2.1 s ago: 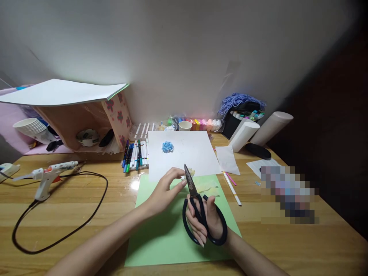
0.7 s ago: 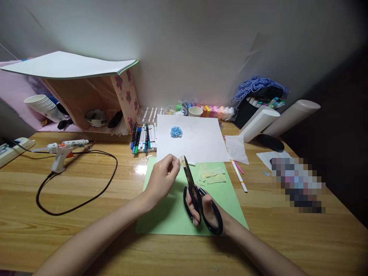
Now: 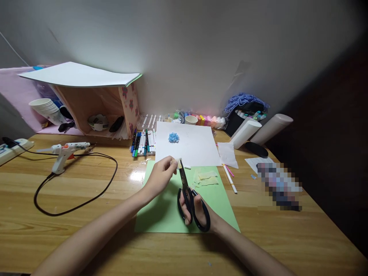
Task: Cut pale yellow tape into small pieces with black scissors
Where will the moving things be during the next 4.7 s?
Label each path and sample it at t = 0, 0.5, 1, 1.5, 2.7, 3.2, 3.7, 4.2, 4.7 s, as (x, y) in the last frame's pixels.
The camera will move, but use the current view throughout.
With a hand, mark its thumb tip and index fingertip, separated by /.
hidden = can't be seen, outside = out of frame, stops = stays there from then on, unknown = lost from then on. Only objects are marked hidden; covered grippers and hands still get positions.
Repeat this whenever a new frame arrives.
black scissors: (189, 195) (191, 195) (194, 195) (194, 193) (206, 177) (195, 187) (190, 190) (207, 174) (213, 175)
pale yellow tape piece: (179, 163) (182, 168) (178, 191) (178, 191) hidden (181, 161) (184, 158) (188, 173) (191, 177)
left hand: (179, 161)/(176, 172) (182, 165)/(179, 175) (177, 179)/(176, 176) (181, 167)/(180, 170) (182, 192)/(179, 188) (182, 161)/(176, 165) (184, 158)/(179, 162) (190, 172)/(182, 170) (191, 179)/(187, 172)
right hand: (198, 197)/(180, 204) (198, 195)/(182, 202) (203, 191)/(186, 203) (207, 183)/(188, 202) (222, 169)/(198, 185) (203, 176)/(185, 192) (201, 190)/(183, 199) (193, 174)/(193, 178) (195, 174)/(199, 175)

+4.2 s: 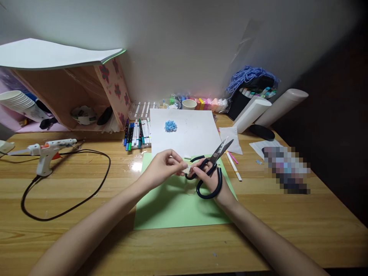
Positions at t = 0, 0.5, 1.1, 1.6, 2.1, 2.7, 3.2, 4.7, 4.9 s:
black scissors: (210, 166) (215, 165) (199, 176) (190, 185) (191, 185) (191, 185) (192, 183) (196, 184) (200, 179)
pale yellow tape piece: (187, 167) (191, 170) (181, 153) (178, 153) (178, 152) (180, 154) (180, 159) (181, 165) hidden
left hand: (190, 164)/(181, 163) (191, 171)/(187, 164) (178, 152)/(171, 149) (178, 151)/(171, 150) (178, 151)/(170, 150) (180, 153)/(172, 151) (181, 156)/(174, 153) (184, 161)/(189, 161) (179, 161)/(179, 164)
right hand: (193, 166)/(193, 171) (195, 165)/(200, 165) (203, 164)/(187, 179) (203, 181)/(183, 196) (197, 184)/(183, 194) (205, 182)/(183, 193) (204, 184)/(185, 192) (218, 177)/(192, 195) (225, 172)/(195, 189)

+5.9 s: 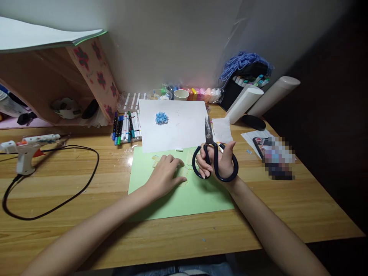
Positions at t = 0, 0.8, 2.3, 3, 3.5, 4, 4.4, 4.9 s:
black scissors: (212, 150) (209, 150) (183, 175) (185, 173) (184, 176) (185, 176) (185, 175) (181, 180)
pale yellow tape strip: (189, 161) (186, 168) (169, 141) (167, 143) (168, 147) (170, 150) (170, 150) (154, 138)
left hand: (185, 179)/(184, 167) (185, 170)/(187, 171) (167, 140)/(165, 143) (167, 142)/(166, 145) (168, 143)/(167, 149) (171, 145)/(169, 150) (172, 146)/(170, 150) (154, 133)/(152, 137)
right hand: (240, 140)/(205, 157) (231, 141)/(201, 157) (202, 173)/(175, 186) (192, 181)/(180, 184) (199, 180)/(178, 186) (198, 184)/(179, 186) (198, 185)/(180, 186) (194, 158)/(174, 192)

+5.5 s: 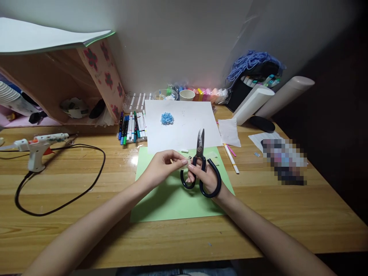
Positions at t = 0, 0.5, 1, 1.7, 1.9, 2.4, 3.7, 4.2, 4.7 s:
black scissors: (200, 164) (203, 163) (189, 184) (190, 182) (188, 184) (189, 183) (196, 177) (204, 167) (210, 164)
pale yellow tape strip: (189, 161) (184, 150) (171, 142) (179, 151) (178, 149) (179, 151) (176, 149) (175, 158) (190, 165)
left hand: (189, 161)/(187, 163) (182, 150)/(179, 156) (170, 141)/(168, 148) (179, 150)/(176, 157) (176, 148)/(173, 155) (177, 150)/(174, 158) (181, 148)/(180, 151) (177, 160)/(176, 160) (187, 173)/(189, 173)
right hand: (188, 164)/(188, 165) (202, 154)/(190, 165) (207, 177)/(180, 196) (206, 178)/(183, 191) (205, 185)/(180, 194) (203, 185)/(181, 192) (216, 160)/(196, 189) (190, 165)/(193, 171) (188, 165)/(197, 165)

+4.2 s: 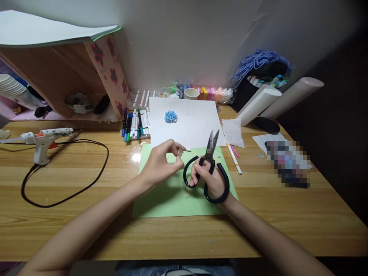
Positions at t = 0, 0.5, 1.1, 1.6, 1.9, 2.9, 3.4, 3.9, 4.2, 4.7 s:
black scissors: (208, 166) (214, 163) (212, 161) (213, 160) (212, 159) (186, 182) (190, 178) (192, 174) (196, 173) (193, 181)
pale yellow tape strip: (179, 155) (194, 163) (193, 163) (193, 163) (194, 163) (181, 146) (183, 147) (179, 145) (180, 173) (180, 173)
left hand: (181, 158)/(179, 158) (190, 171)/(192, 171) (191, 159)/(189, 162) (191, 159)/(188, 164) (194, 162)/(191, 158) (180, 144)/(171, 144) (183, 147)/(175, 149) (180, 144)/(172, 144) (173, 159)/(173, 154) (175, 163)/(175, 166)
right hand: (193, 163)/(197, 170) (192, 163)/(200, 163) (190, 164)/(196, 164) (191, 163)/(196, 162) (189, 166)/(195, 164) (197, 173)/(176, 189) (196, 177)/(180, 185) (190, 172)/(184, 180) (190, 181)/(192, 182) (183, 198)/(194, 179)

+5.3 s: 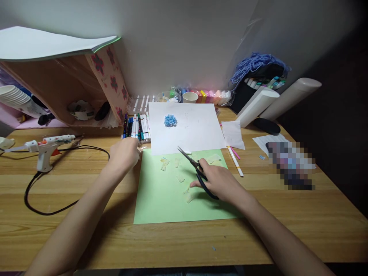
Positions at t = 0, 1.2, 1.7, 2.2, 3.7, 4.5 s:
black scissors: (198, 170) (211, 158) (209, 163) (196, 182) (195, 184) (200, 179)
pale yellow tape strip: (181, 179) (192, 185) (193, 170) (177, 154) (177, 157) (180, 177)
left hand: (139, 150)/(141, 150) (193, 181)/(189, 180) (194, 173)/(187, 160) (180, 154)/(175, 144) (175, 154)/(174, 143) (178, 167)/(177, 158)
right hand: (188, 182)/(200, 173) (199, 161)/(208, 165) (191, 170)/(197, 168) (209, 177)/(188, 191) (212, 192)/(189, 195) (211, 184)/(195, 189)

